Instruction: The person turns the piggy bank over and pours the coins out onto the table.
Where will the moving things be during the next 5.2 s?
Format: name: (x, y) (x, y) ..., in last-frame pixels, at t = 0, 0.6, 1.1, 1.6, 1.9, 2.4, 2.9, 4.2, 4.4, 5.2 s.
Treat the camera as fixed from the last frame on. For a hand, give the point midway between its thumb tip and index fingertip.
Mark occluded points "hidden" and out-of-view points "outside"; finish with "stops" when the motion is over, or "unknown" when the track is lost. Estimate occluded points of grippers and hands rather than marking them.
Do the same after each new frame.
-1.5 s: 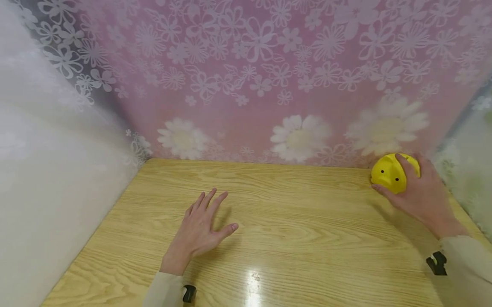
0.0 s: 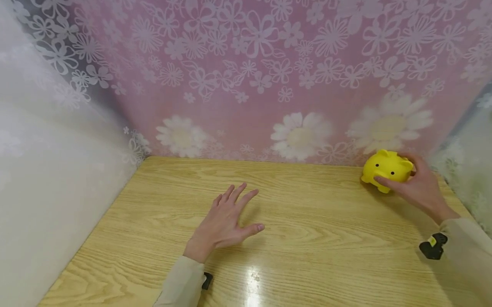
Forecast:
yellow piggy bank: (387, 171) (362, 174) (330, 185) (308, 200) (300, 201) (287, 197) (285, 205) (284, 196) stops
round black plug: hidden hidden (321, 203) (305, 220) (299, 221) (288, 212) (286, 214) (285, 201) stops
right hand: (392, 167) (374, 167) (345, 177) (322, 185) (318, 181) (308, 193) (303, 194) (303, 197) (298, 203) (291, 201)

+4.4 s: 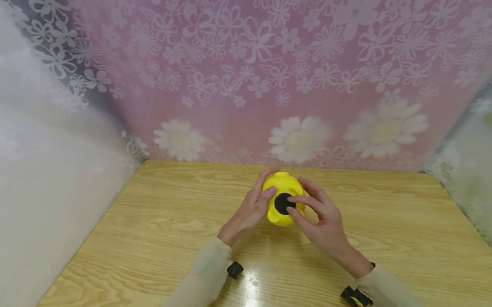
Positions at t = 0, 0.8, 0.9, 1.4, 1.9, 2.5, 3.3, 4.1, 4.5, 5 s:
yellow piggy bank: (283, 199) (283, 197) (283, 197) (284, 199) (282, 201) (276, 193) stops

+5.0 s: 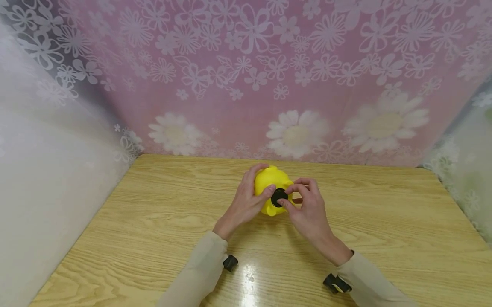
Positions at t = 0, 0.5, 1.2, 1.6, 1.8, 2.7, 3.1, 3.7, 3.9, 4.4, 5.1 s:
yellow piggy bank: (274, 190) (273, 191) (272, 192) (271, 192) (271, 193) (271, 196) (273, 197) (282, 201) stops
round black plug: (279, 198) (279, 199) (280, 203) (284, 205) (287, 206) (319, 203) (338, 204) (353, 206) (358, 209) (361, 213) (361, 214)
right hand: (288, 199) (289, 201) (286, 210) (289, 210) (291, 208) (321, 205) (339, 206) (355, 209) (358, 211) (362, 215) (350, 198)

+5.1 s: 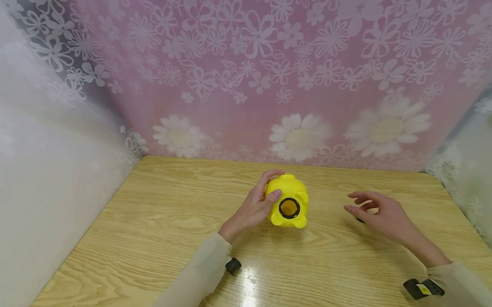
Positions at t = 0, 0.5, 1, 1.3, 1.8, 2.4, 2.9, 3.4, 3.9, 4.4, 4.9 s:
yellow piggy bank: (288, 201) (289, 203) (289, 204) (291, 200) (290, 197) (292, 196) (294, 197) (291, 197) (293, 189) stops
left hand: (289, 181) (291, 182) (285, 176) (282, 175) (286, 176) (290, 181) (293, 187) (289, 200) (288, 205) (287, 204) (287, 196)
right hand: (352, 201) (317, 191) (305, 197) (307, 198) (309, 198) (310, 183) (309, 187) (306, 199) (306, 207) (306, 207) (304, 197)

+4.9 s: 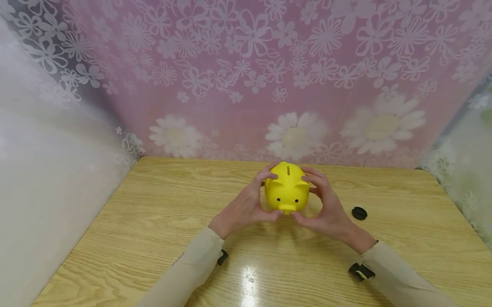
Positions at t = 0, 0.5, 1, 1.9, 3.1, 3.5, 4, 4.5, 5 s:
yellow piggy bank: (288, 188) (286, 194) (284, 207) (283, 214) (283, 185) (284, 183) (283, 185) (284, 186) (284, 193)
left hand: (284, 195) (283, 178) (282, 182) (280, 188) (278, 201) (278, 200) (278, 201) (279, 199) (282, 186)
right hand: (301, 195) (302, 179) (300, 184) (297, 192) (298, 201) (299, 203) (299, 203) (300, 200) (300, 188)

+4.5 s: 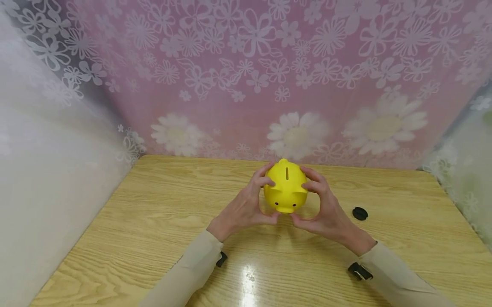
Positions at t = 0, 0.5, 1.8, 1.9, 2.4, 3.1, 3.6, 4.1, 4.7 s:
yellow piggy bank: (286, 186) (285, 192) (284, 200) (284, 199) (284, 195) (286, 191) (287, 182) (287, 185) (285, 194)
left hand: (280, 198) (284, 186) (282, 180) (282, 181) (283, 184) (283, 197) (282, 201) (282, 201) (284, 185)
right hand: (302, 200) (302, 187) (299, 184) (299, 184) (299, 186) (301, 198) (301, 200) (301, 201) (299, 188)

